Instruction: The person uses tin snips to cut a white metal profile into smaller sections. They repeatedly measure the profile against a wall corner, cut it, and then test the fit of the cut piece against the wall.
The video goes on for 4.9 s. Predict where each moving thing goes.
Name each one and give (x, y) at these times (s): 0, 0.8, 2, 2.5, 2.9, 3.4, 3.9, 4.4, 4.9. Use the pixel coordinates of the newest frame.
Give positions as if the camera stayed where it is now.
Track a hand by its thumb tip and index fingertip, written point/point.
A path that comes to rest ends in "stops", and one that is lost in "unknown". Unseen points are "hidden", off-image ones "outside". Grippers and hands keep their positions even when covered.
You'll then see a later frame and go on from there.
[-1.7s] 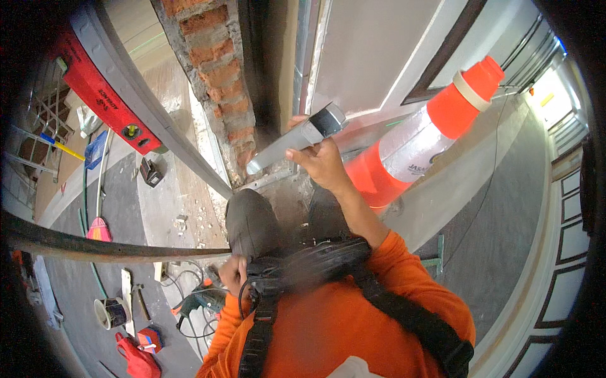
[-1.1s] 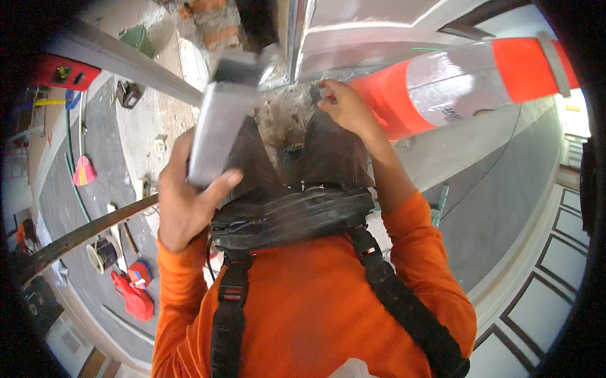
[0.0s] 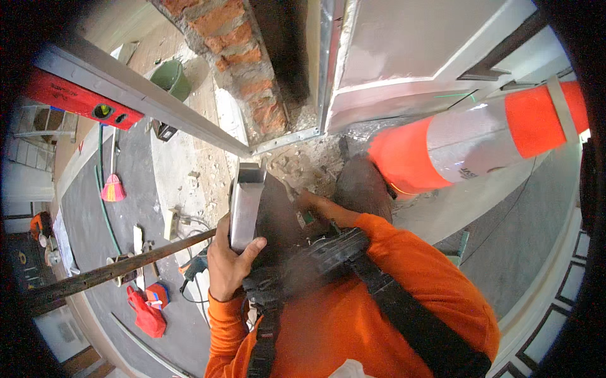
short silver-white metal profile: (246, 206) (271, 113) (294, 107) (289, 88) (277, 104) (279, 103) (291, 95) (300, 109) (342, 80)
teal-handled tin snips: (305, 214) (351, 208) (417, 190) (399, 179) (422, 199) (435, 196) (359, 194) (454, 188) (395, 182)
left hand: (263, 239)/(237, 216) (248, 83)/(295, 73) (299, 117)/(295, 81) (287, 119)/(268, 78) (281, 110)/(297, 76) (290, 108)/(312, 78) (314, 120)/(303, 99) (313, 120)/(315, 88) (346, 117)/(332, 84)
right hand: (296, 210)/(298, 193) (362, 228)/(349, 219) (403, 209)/(421, 175) (388, 204)/(402, 158) (424, 238)/(418, 190) (438, 232)/(427, 182) (357, 226)/(343, 187) (469, 225)/(457, 175) (387, 212)/(377, 169)

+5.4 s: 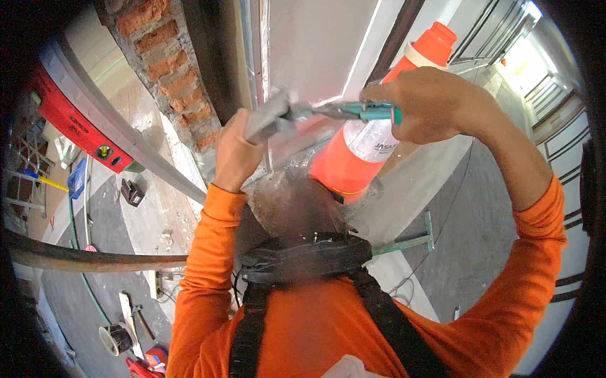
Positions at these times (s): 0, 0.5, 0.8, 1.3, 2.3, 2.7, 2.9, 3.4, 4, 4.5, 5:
short silver-white metal profile: (263, 121) (247, 146) (262, 102) (246, 109) (257, 143) (244, 143) (247, 137) (253, 137) (270, 129) (216, 113) (222, 122)
teal-handled tin snips: (365, 111) (358, 136) (317, 147) (340, 110) (361, 128) (349, 136) (354, 107) (351, 115) (349, 119) (315, 165) (299, 174)
left hand: (262, 136)/(256, 118) (260, 148)/(254, 130) (281, 125)/(270, 110) (271, 132)/(260, 118) (274, 143)/(264, 122) (265, 141)/(258, 114) (266, 131)/(252, 103) (265, 131)/(259, 109) (277, 126)/(270, 109) (223, 123)/(207, 110) (233, 137)/(203, 118)
right hand: (398, 131)/(368, 105) (383, 153)/(357, 126) (326, 169)/(309, 147) (360, 135)/(338, 106) (387, 139)/(363, 120) (363, 156)/(349, 135) (369, 130)/(354, 103) (363, 137)/(349, 115) (358, 152)/(341, 122) (312, 189)/(309, 175) (300, 197)/(296, 169)

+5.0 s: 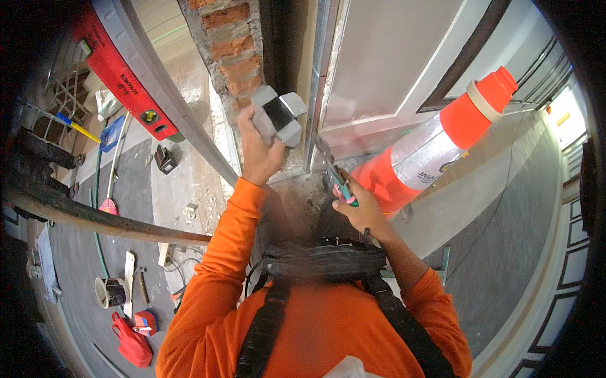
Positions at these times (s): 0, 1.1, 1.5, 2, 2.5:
short silver-white metal profile: (276, 116) (279, 127) (278, 129) (279, 126) (266, 122)
teal-handled tin snips: (340, 183) (355, 170) (353, 160) (353, 152) (340, 168)
left hand: (284, 133)/(258, 107) (272, 137)/(258, 115) (264, 146)/(255, 114) (268, 138)/(252, 110) (266, 136)/(249, 112)
right hand: (336, 206)/(338, 178) (358, 193)/(342, 139) (370, 181)/(347, 128) (363, 175)/(355, 141) (344, 194)/(334, 154)

